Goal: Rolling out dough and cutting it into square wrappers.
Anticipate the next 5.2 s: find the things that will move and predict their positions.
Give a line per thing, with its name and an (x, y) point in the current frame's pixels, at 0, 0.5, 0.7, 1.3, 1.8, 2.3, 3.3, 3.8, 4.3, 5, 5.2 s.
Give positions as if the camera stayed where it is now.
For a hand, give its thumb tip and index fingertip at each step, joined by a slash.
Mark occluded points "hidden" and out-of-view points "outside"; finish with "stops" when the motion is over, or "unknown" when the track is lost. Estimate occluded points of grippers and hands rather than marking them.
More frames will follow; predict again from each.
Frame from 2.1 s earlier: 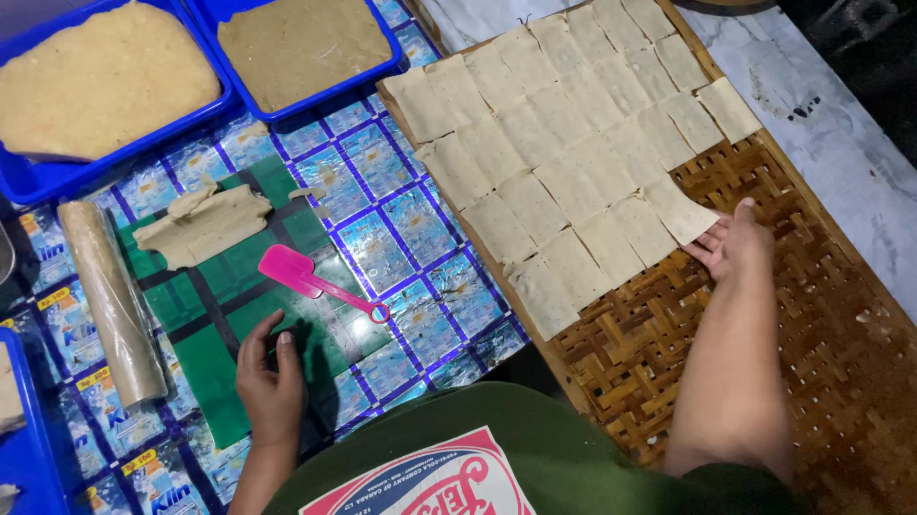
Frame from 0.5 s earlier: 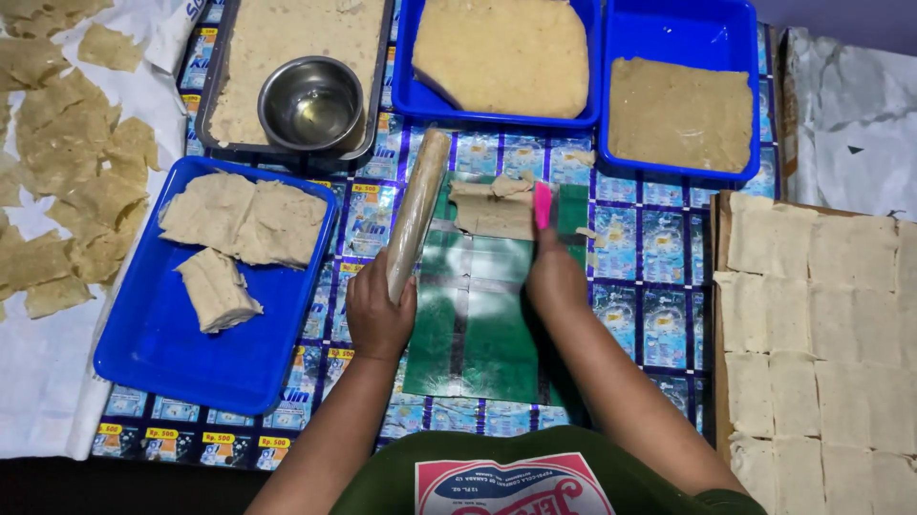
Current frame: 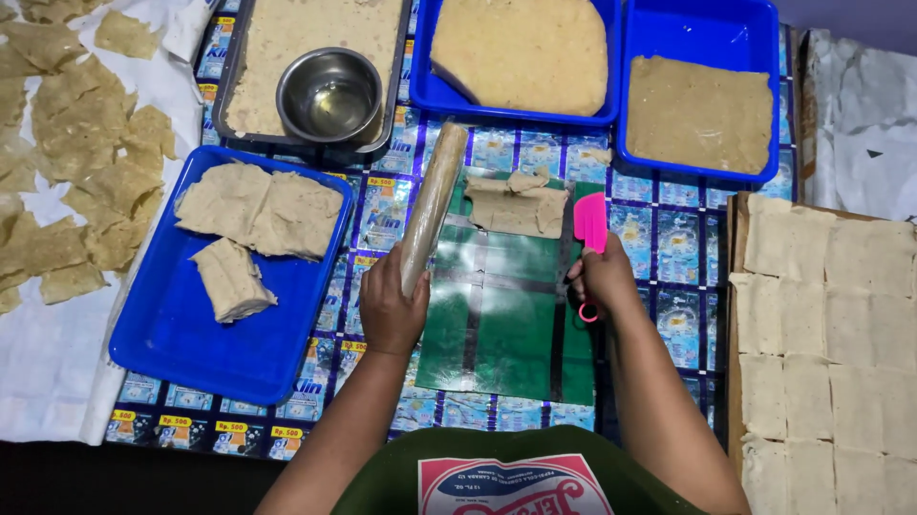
plastic-wrapped rolling pin: (430, 212) (429, 213) (427, 208) (426, 206) (427, 207) (427, 210) (432, 217) (429, 218) (526, 203) stops
pink plastic spatula: (590, 250) (565, 226) (515, 238) (489, 211) (487, 274) (485, 225) (547, 241) (641, 297) hidden hidden hidden
working piece of pale dough: (517, 206) (517, 206) (517, 206) (509, 205) (509, 208) (519, 208) (527, 217) (525, 215) (532, 229) (525, 219) (524, 214)
left hand: (426, 273)/(400, 247) (426, 274)/(400, 248) (425, 272)/(399, 246) (425, 272)/(398, 246) (424, 273)/(397, 247) (421, 275)/(395, 248) (423, 282)/(399, 256) (419, 282)/(395, 247) (477, 228)/(489, 187) (498, 213)/(485, 198) (495, 161)/(480, 137)
right hand: (588, 249)/(590, 242) (563, 240)/(566, 223) (513, 250)/(525, 243) (488, 225)/(495, 219) (503, 294)/(498, 288) (484, 252)/(492, 235) (539, 241)/(540, 255) (636, 309)/(655, 316) (578, 172)/(596, 179) (573, 197)/(583, 204) (568, 179)/(573, 154)

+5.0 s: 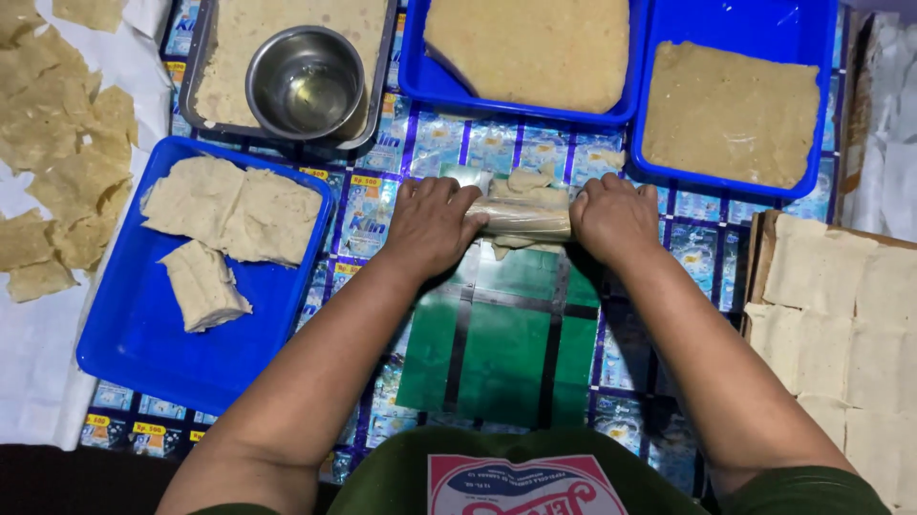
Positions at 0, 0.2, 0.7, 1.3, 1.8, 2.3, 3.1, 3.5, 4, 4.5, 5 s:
plastic-wrapped rolling pin: (519, 219) (519, 213) (515, 238) (513, 274) (494, 286) (533, 260) (490, 270) (500, 222) (489, 255) (489, 311) (500, 273)
working piece of pale dough: (526, 212) (525, 207) (523, 212) (524, 220) (526, 235) (539, 238) (513, 221) (508, 241) (502, 223) (514, 240) (519, 238)
left hand: (486, 218)/(475, 196) (488, 156)/(474, 122) (478, 205)/(475, 165) (469, 281)/(465, 238) (485, 247)/(486, 207) (556, 172)/(530, 120) (443, 240)/(437, 205) (446, 147)/(428, 113) (439, 225)/(439, 185) (441, 326)/(438, 285) (465, 243)/(460, 204)
right hand: (580, 196)/(592, 202) (575, 176)/(586, 144) (562, 220)/(578, 183) (562, 292)/(559, 255) (518, 313)/(565, 278) (598, 247)/(629, 233) (528, 258)/(562, 217) (535, 160)/(561, 119) (521, 235)/(537, 193) (522, 336)/(550, 294) (538, 254)/(574, 214)

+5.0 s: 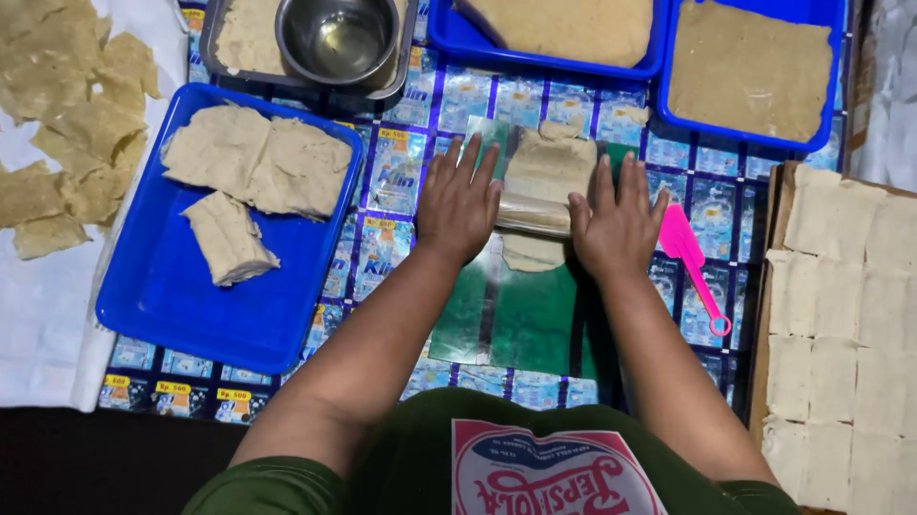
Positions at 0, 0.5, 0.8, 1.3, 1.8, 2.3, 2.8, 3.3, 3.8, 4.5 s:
plastic-wrapped rolling pin: (533, 216) (538, 153) (529, 194) (531, 262) (421, 177) (448, 184) (449, 177) (449, 170) stops
pink plastic spatula: (692, 265) (692, 265) (692, 265) (684, 258) (663, 269) (674, 261) (591, 276) (598, 242) (696, 243) (689, 212)
working piece of pale dough: (545, 189) (543, 184) (545, 170) (555, 186) stops
left hand: (502, 183)/(497, 146) (499, 85)/(482, 35) (492, 178)/(493, 136) (489, 275)/(485, 234) (429, 235)/(396, 198) (445, 264)/(423, 218) (444, 256)/(425, 214) (444, 251)/(426, 209) stops
right hand: (571, 197)/(605, 160) (577, 97)/(613, 57) (565, 191)/(581, 149) (655, 255)/(691, 249) (656, 256)/(696, 252) (676, 260)/(689, 266) (587, 283)/(601, 283) (592, 224)/(605, 227) (664, 234)/(663, 227) (642, 210)/(651, 209)

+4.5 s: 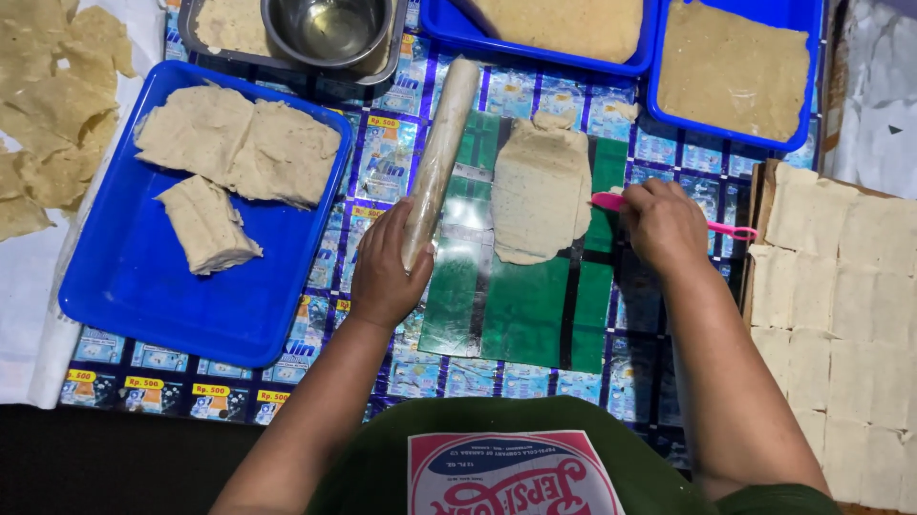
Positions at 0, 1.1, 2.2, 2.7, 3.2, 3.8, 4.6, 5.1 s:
pink plastic spatula: (666, 216) (545, 186) (495, 277) (537, 198) (665, 263) (568, 236) (556, 303) (549, 317)
right hand: (625, 212)/(633, 212) (509, 185)/(509, 184) (501, 242)/(512, 243) (538, 193)/(545, 185) (634, 260)/(629, 250) (528, 236)/(527, 234) (560, 267)/(567, 270) (553, 279)/(561, 282)

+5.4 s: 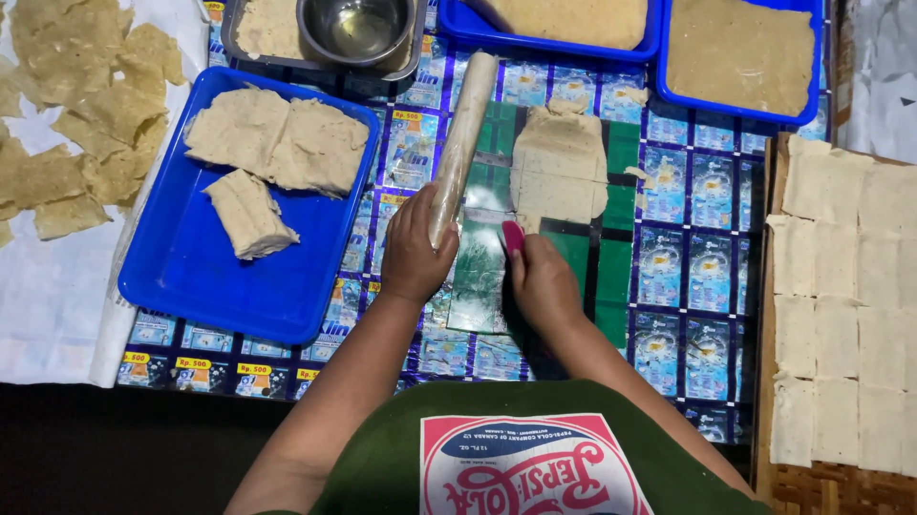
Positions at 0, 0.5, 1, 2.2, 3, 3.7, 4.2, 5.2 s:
pink plastic spatula: (520, 260) (525, 247) (542, 259) (614, 135) (655, 238) (690, 169) (647, 175) (599, 249)
small dough trimming: (527, 223) (513, 222) (499, 218) hidden (575, 100) stops
left hand: (453, 228)/(434, 186) (454, 227)/(437, 186) (454, 226)/(436, 187) (452, 226)/(435, 183) (451, 227)/(434, 187) (450, 229)/(433, 186) (450, 222)/(441, 186) (546, 216)/(554, 190)
right hand: (514, 257)/(523, 259) (520, 250)/(522, 235) (517, 256)/(501, 232) (588, 126)/(575, 101) (615, 220)/(608, 205) (655, 144)/(673, 154) (651, 160)/(657, 159) (600, 240)/(601, 250)

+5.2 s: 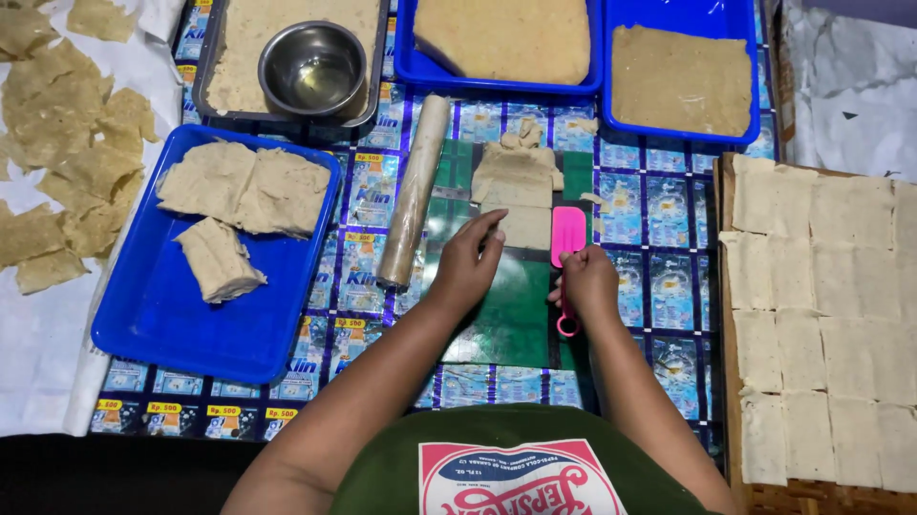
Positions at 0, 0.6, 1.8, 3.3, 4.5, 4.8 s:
pink plastic spatula: (566, 266) (533, 251) (563, 286) (565, 279) (570, 277) (578, 272)
square dough wrapper: (521, 226) (520, 221) (525, 232) (518, 231) (498, 230) (456, 218)
left hand: (501, 235)/(507, 211) (516, 207)/(529, 220) (517, 219)/(526, 221) (559, 260)/(568, 238) (496, 222)/(488, 219) (456, 214)/(451, 202)
right hand: (565, 256)/(569, 266) (532, 262)/(539, 258) (562, 283)/(564, 287) (562, 283)/(560, 280) (564, 288)/(574, 283) (567, 276)/(577, 262)

